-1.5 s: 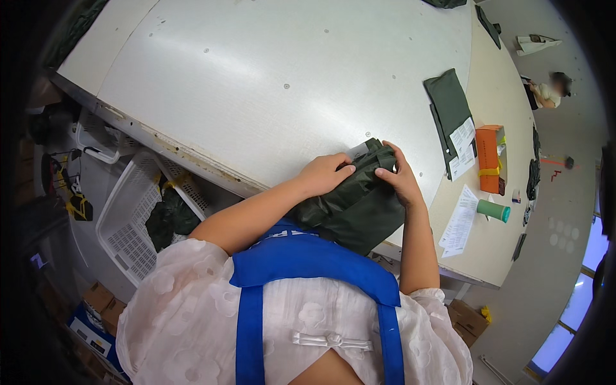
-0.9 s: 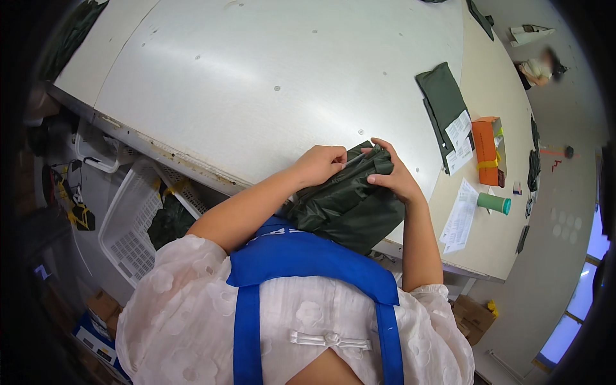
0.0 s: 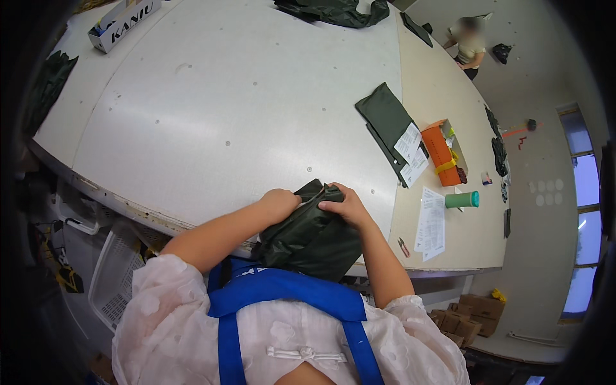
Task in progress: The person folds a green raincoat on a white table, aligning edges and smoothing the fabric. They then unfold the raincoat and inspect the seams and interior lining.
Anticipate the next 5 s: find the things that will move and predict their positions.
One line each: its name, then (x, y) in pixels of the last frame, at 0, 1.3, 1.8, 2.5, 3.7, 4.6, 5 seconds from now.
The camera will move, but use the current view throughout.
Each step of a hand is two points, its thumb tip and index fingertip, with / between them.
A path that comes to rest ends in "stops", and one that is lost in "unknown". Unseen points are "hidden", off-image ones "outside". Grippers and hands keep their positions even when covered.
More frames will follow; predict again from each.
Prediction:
green raincoat pouch with printed label: (310, 234) (305, 232) (302, 231) (297, 228) (312, 211) (309, 210) (308, 207)
left hand: (293, 208)/(292, 208) (287, 186)/(284, 184) (287, 193)/(284, 191) (282, 189)/(284, 184) (272, 198)/(270, 200) (264, 214)/(262, 213) (272, 215)/(264, 206)
right hand: (321, 204)/(320, 192) (304, 205)/(301, 191) (292, 195)/(305, 177) (293, 183)/(302, 175) (285, 225)/(285, 208) (274, 222)/(276, 210) (273, 230)/(277, 203)

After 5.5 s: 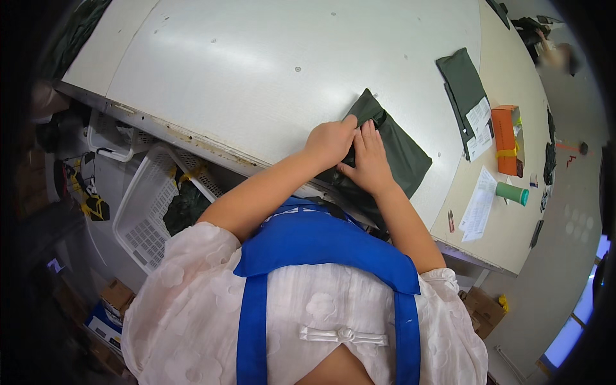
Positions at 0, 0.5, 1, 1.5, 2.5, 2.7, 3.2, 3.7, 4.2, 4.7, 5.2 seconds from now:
green raincoat pouch with printed label: (380, 154) (381, 160) (378, 161) (378, 165) (378, 156) (375, 157) (355, 169) (365, 168) (364, 169) (391, 299) (389, 277)
left hand: (355, 133)/(350, 130) (354, 147)/(350, 143) (355, 155)/(353, 148) (352, 150)/(352, 145) (341, 177)/(340, 176) (338, 178)/(334, 179) (312, 196)/(307, 195) (355, 176)/(363, 143) (360, 159)/(359, 142) (369, 305)/(391, 300) (347, 261)/(353, 249)
right hand: (342, 165)/(357, 126) (342, 167)/(347, 142) (351, 174)/(368, 141) (338, 200)/(337, 197) (347, 177)/(354, 176) (346, 174)/(352, 172) (371, 117)/(377, 118) (380, 173)/(402, 157) (365, 184)/(392, 174) (401, 325)/(404, 318) (378, 301)/(379, 304)

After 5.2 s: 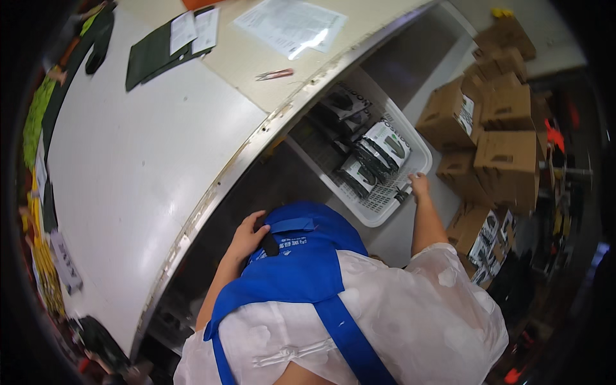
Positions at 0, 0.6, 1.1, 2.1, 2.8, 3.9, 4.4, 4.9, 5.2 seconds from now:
green hooded raincoat: (255, 305) (255, 305) (255, 305) (236, 346) outside (126, 229) (123, 244) (123, 256) (119, 246)
dark blue fabric strip: hidden (223, 296) (223, 296) (220, 364) outside (161, 345) outside outside (201, 383)
left hand: (268, 229)/(264, 214) (275, 279)/(271, 276) (256, 300)/(255, 301) (257, 363)/(259, 367) outside (172, 351)/(171, 346) outside outside (204, 376)/(202, 383)
right hand: (406, 174)/(414, 172) (203, 264)/(194, 259) (149, 291)/(134, 293) (153, 297)/(140, 301) (141, 362)/(145, 350) (54, 167)/(45, 143) (78, 236)/(79, 231) (113, 264)/(102, 260) (136, 254)/(119, 248)

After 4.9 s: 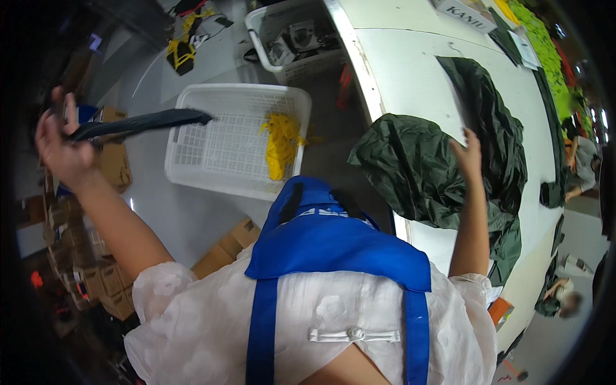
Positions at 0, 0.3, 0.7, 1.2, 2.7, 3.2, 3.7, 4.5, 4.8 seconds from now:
green hooded raincoat: (448, 164) (457, 174) (477, 186) (482, 187) (539, 123) (513, 128) (507, 159) (537, 171) (518, 160)
dark blue fabric strip: (144, 121) (232, 77) (311, 124) (311, 124) (311, 124) hidden hidden hidden hidden
left hand: (56, 115)/(54, 108) (237, 84)/(225, 63) (400, 202)/(424, 185) (441, 174)/(451, 150) unknown
right hand: (454, 142)/(466, 130) (436, 181)/(454, 166) (486, 219)/(495, 235) (428, 231)/(427, 215) unknown

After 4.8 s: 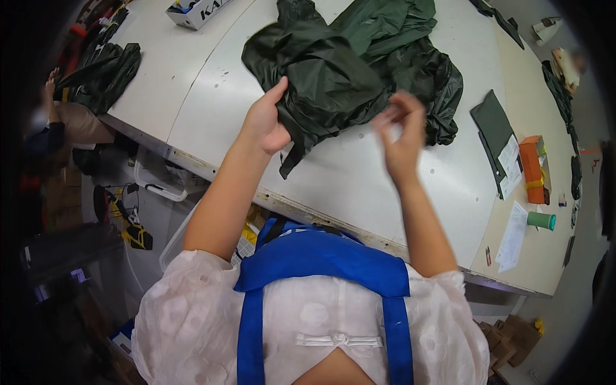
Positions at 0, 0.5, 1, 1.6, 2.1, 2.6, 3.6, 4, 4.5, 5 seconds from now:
green hooded raincoat: (351, 67) (346, 82) (340, 93) (351, 86) (357, 119) (354, 108) (352, 88) (368, 97) (361, 108) (365, 99)
left hand: (286, 78)/(310, 78) (272, 104)/(306, 100) (269, 114)/(314, 111) (334, 146)/(331, 123) (320, 224)/(331, 216) (305, 197)/(319, 190) (315, 188)/(320, 181) (342, 160)/(347, 172) (353, 236)/(348, 237) (351, 233)/(347, 238)
right hand: (370, 121)/(395, 94) (407, 144)/(400, 148) (390, 147)/(379, 151) (413, 123)/(410, 127) (420, 155)/(421, 151) (407, 189)/(411, 179) (411, 153)/(413, 148) (456, 140)/(457, 129) (428, 155)/(425, 145) (432, 146)/(429, 138)

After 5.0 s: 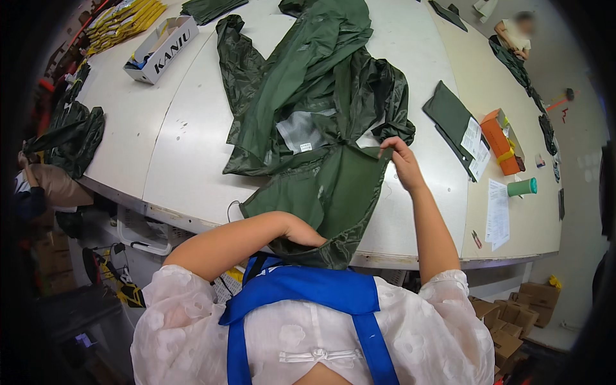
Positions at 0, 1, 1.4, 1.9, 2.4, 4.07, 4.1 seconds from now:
green hooded raincoat: (313, 125) (334, 145) (334, 154) (330, 170) (327, 171) (330, 165) (330, 163)
left hand: (327, 254)/(326, 261) (289, 228)/(285, 226) (288, 223)/(280, 224) (277, 236)/(277, 232) (357, 276)/(360, 257) (349, 254)/(353, 231) (348, 254)/(352, 231)
right hand: (388, 154)/(383, 147) (378, 258)/(379, 251) (353, 255)/(355, 241) (358, 285)/(354, 278) (393, 215)/(397, 202) (367, 225)/(364, 218) (371, 210)/(371, 202)

